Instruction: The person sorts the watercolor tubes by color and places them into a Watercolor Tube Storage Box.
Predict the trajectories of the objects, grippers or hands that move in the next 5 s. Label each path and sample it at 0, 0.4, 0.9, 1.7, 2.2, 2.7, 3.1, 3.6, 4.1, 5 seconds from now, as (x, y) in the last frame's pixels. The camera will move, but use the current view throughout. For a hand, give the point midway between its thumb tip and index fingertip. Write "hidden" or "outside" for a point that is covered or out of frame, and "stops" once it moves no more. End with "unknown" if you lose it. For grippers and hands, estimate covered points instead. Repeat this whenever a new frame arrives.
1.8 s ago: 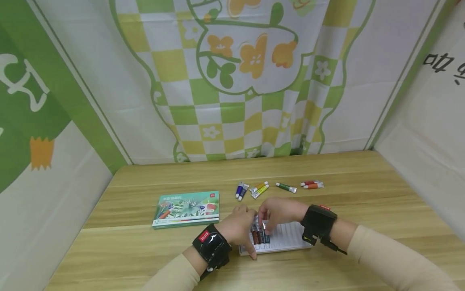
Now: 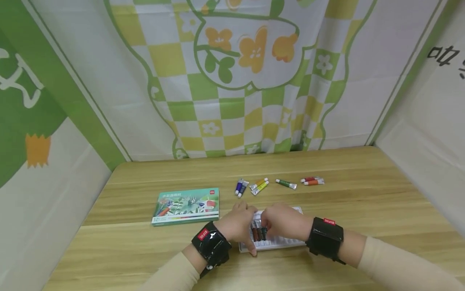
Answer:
green paint tube: (286, 184) (286, 184) (286, 184) (286, 184) (283, 183) (282, 184) (283, 186) (284, 187) (277, 206) (273, 231)
right hand: (259, 233) (259, 233) (260, 227) (275, 190) (277, 185) (278, 186) (277, 188) (278, 188) (271, 201) (265, 222)

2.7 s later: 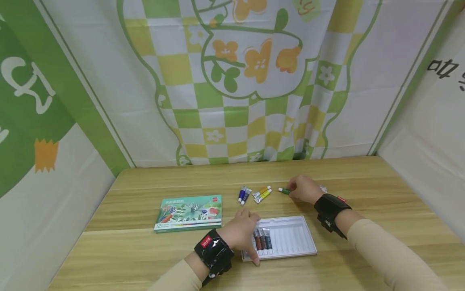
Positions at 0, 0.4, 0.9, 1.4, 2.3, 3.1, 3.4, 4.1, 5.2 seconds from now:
green paint tube: (286, 191) (286, 193) (288, 194) (281, 213) (277, 239) (274, 241) stops
right hand: (281, 193) (280, 195) (281, 196) (274, 208) (268, 230) (266, 236) (266, 239) (269, 241) (311, 180)

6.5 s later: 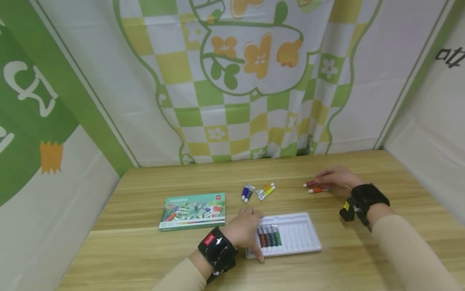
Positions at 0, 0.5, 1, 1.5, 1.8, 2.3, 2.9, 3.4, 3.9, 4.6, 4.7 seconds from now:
crimson red paint tube: (312, 183) (301, 186) (292, 213) (284, 233) (285, 236) stops
right hand: (306, 178) (292, 178) (280, 200) (272, 218) (271, 223) (269, 231) (275, 238) (275, 239) (279, 221) (309, 185) (310, 184)

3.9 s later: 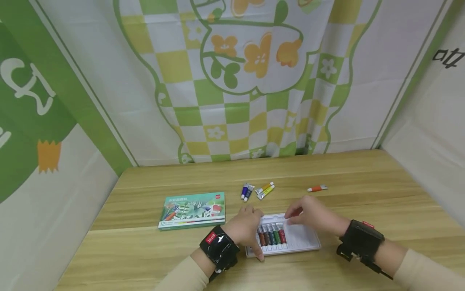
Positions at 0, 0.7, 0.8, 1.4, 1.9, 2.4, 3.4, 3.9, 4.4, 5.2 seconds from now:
orange paint tube: (317, 188) (316, 189) (317, 189) (317, 192) (322, 192) (310, 197) (293, 226) (289, 234) stops
right hand: (279, 220) (308, 184) (309, 183) (305, 187) (306, 182) (294, 188) (281, 212) (278, 220) (277, 223) (280, 228)

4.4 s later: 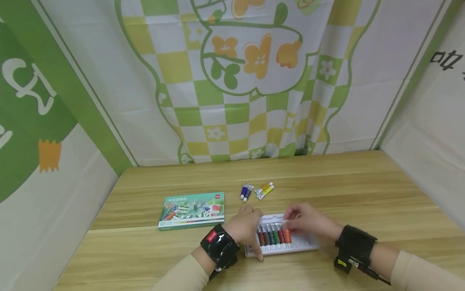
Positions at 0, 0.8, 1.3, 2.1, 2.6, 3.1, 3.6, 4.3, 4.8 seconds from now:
ochre yellow paint tube: (264, 187) (264, 187) (264, 187) (264, 187) (264, 187) (264, 187) (264, 187) (258, 188) (253, 188)
right hand: (276, 223) (279, 228) (280, 236) (278, 236) (277, 229) (267, 198) (254, 190) (248, 190) (248, 189)

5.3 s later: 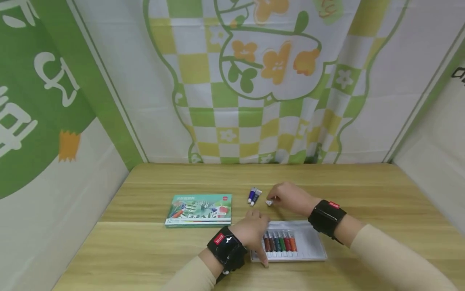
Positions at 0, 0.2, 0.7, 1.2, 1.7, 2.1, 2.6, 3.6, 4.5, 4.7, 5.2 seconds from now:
ochre yellow paint tube: (270, 200) (276, 202) (295, 219) (301, 238) (300, 243) stops
right hand: (263, 201) (269, 202) (282, 213) (288, 225) (288, 230) (289, 232) (290, 239) (290, 237) (286, 205) (283, 201) (269, 195)

